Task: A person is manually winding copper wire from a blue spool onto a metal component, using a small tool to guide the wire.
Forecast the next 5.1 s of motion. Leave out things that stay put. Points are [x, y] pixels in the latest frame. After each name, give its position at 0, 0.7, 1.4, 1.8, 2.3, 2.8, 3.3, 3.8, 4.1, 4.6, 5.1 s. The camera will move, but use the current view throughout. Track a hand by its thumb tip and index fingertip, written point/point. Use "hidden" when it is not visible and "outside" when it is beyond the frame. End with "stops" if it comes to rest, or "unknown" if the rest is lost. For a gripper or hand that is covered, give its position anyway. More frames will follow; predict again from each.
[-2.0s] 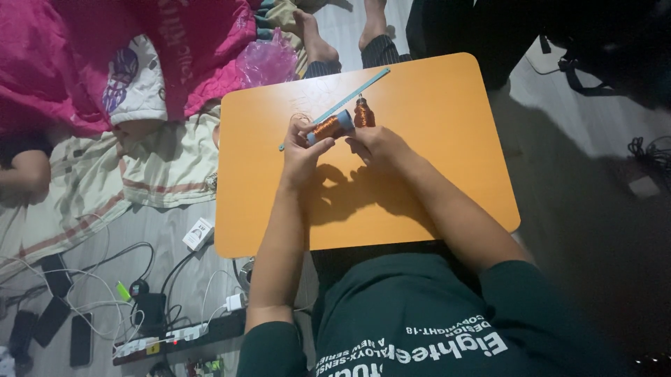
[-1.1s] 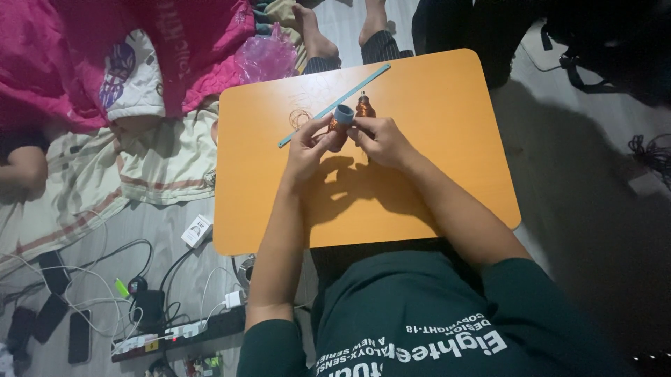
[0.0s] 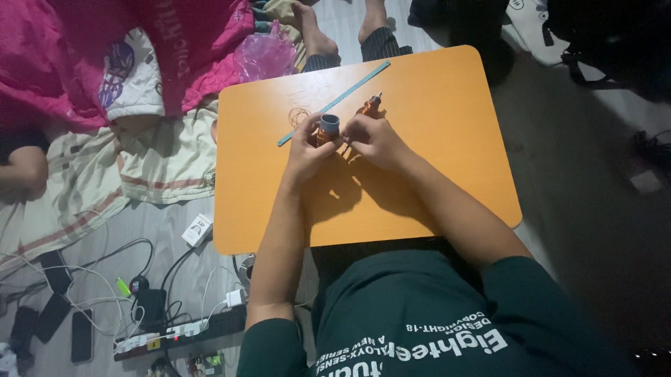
blue spool of copper wire: [327, 130] [324, 129] [323, 128] [324, 129] [326, 131] [320, 129] [317, 126] [316, 123] [314, 122] [312, 123] [280, 119]
metal shaft wound with copper wire: [368, 109] [368, 109] [363, 128] [362, 131] [362, 132] [361, 132] [361, 129] [365, 123] [366, 127] [371, 111] [376, 132]
left hand: [342, 143]/[328, 115] [339, 141]/[328, 111] [337, 141]/[329, 111] [336, 140]/[329, 111] [338, 142]/[332, 114] [332, 142]/[327, 114] [330, 134]/[324, 112] [331, 129]/[319, 106] [329, 128]/[316, 107] [327, 127]/[313, 107] [285, 111]/[288, 106]
right hand: [349, 143]/[342, 133] [345, 142]/[340, 140] [352, 139]/[347, 121] [350, 140]/[353, 125] [352, 138]/[352, 125] [351, 140]/[351, 125] [353, 139]/[351, 121] [357, 128]/[364, 114] [365, 140]/[367, 119] [365, 120]/[368, 89] [374, 149]/[364, 114]

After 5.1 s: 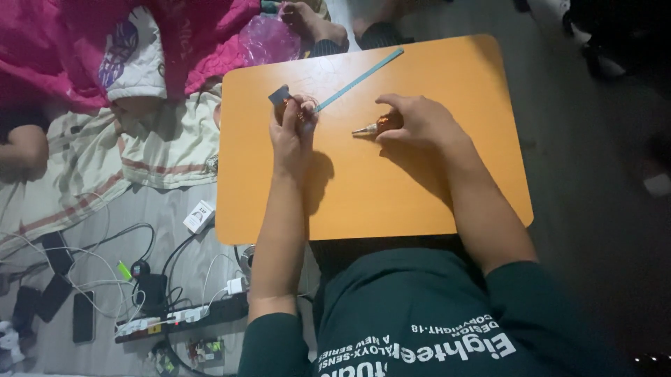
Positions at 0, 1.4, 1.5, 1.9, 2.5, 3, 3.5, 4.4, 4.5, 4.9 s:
blue spool of copper wire: [287, 106] [295, 112] [289, 111] [279, 111] [275, 110] [275, 113] [277, 112] [277, 112] [283, 111] [313, 112]
metal shaft wound with copper wire: [387, 124] [423, 88] [430, 80] [443, 76] [438, 117] [471, 65] [464, 113] [457, 77] [455, 78] [447, 84]
left hand: [293, 98]/[295, 92] [291, 100]/[300, 100] [287, 97]/[293, 96] [275, 103]/[274, 91] [268, 103]/[269, 90] [267, 108]/[272, 90] [271, 101]/[272, 95] [266, 106]/[276, 91] [277, 107]/[284, 93] [319, 115]/[324, 100]
right hand: [383, 140]/[375, 104] [418, 98]/[431, 69] [428, 84]/[441, 68] [432, 80]/[449, 75] [427, 133]/[427, 111] [470, 57]/[473, 63] [472, 118]/[452, 92] [445, 85]/[459, 68] [441, 88]/[458, 63] [444, 84]/[456, 93]

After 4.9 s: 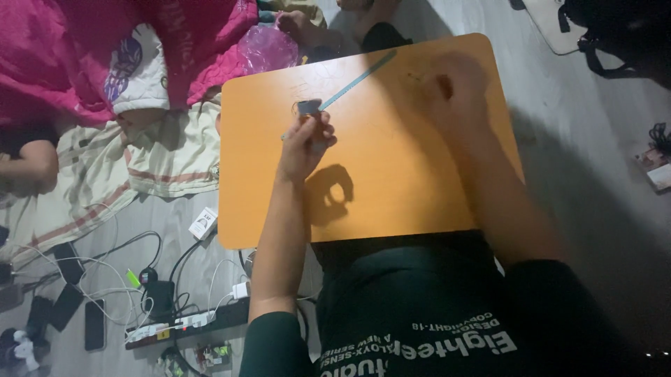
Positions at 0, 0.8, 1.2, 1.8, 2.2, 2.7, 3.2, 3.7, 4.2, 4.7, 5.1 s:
blue spool of copper wire: [309, 117] [316, 107] [333, 96] [372, 129] [352, 104] [357, 121] [377, 128] [357, 120] [350, 116] [347, 119] [355, 114]
metal shaft wound with copper wire: [440, 84] [455, 91] stops
left hand: [314, 120]/[319, 105] [326, 111]/[323, 100] [334, 101]/[322, 87] [374, 137]/[370, 105] [355, 111]/[339, 102] [345, 106]/[354, 111] [365, 123]/[375, 116] [354, 113]/[363, 113] [334, 103]/[359, 109] [334, 103]/[360, 99] [337, 113]/[350, 94]
right hand: [436, 84]/[448, 93] [368, 123]/[363, 130] [370, 130]/[358, 139] [391, 105]/[390, 118] [380, 124]/[367, 129] [377, 126]/[390, 139] [380, 117]/[397, 127] [378, 115]/[392, 131] stops

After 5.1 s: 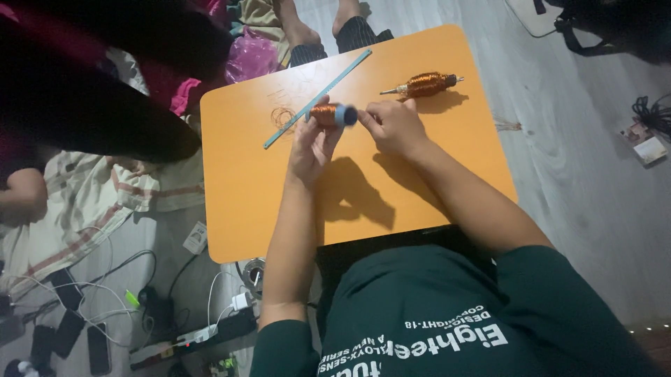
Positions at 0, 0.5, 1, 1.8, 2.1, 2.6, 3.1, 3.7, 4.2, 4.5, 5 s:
blue spool of copper wire: [332, 115] [327, 102] [348, 134] [338, 109] [339, 111] [348, 114] [345, 120] [334, 122] [321, 117] stops
metal shaft wound with copper wire: [425, 85] [425, 85] [425, 85] [425, 85] [425, 85] [425, 85] [425, 85] [397, 103] [373, 112] stops
left hand: [314, 116]/[326, 96] [323, 112]/[309, 93] [339, 129]/[340, 99] [331, 121]/[321, 118] [344, 126]/[323, 108] [345, 125]/[337, 109] [363, 131]/[353, 102] [347, 133]/[332, 115] [338, 122]/[318, 106] stops
right hand: [355, 111]/[372, 126] [351, 137]/[355, 136] [358, 121]/[353, 118] [355, 132]/[351, 121] [354, 124]/[347, 114] [350, 120]/[362, 120] [351, 130]/[357, 125] [359, 118]/[353, 110] [370, 121]/[371, 98] [368, 110]/[373, 98] [370, 99]/[377, 103]

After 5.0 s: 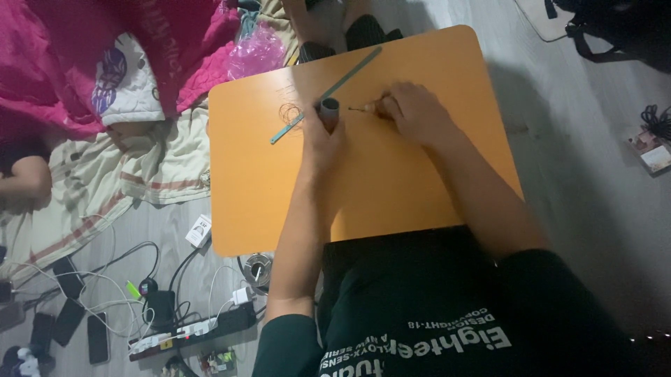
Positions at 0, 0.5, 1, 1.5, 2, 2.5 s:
blue spool of copper wire: [329, 113] [327, 114] [304, 111] [293, 113] stops
metal shaft wound with copper wire: [385, 107] [387, 115] [391, 125] [406, 96] [411, 89] [413, 97]
left hand: [343, 121]/[327, 99] [337, 122]/[321, 102] [315, 108]/[295, 99] [307, 106]/[284, 100] stops
right hand: [380, 97]/[386, 101] [379, 131]/[380, 103] [384, 151]/[384, 124] [396, 108]/[409, 89] [400, 92]/[419, 80] [416, 65]/[436, 51]

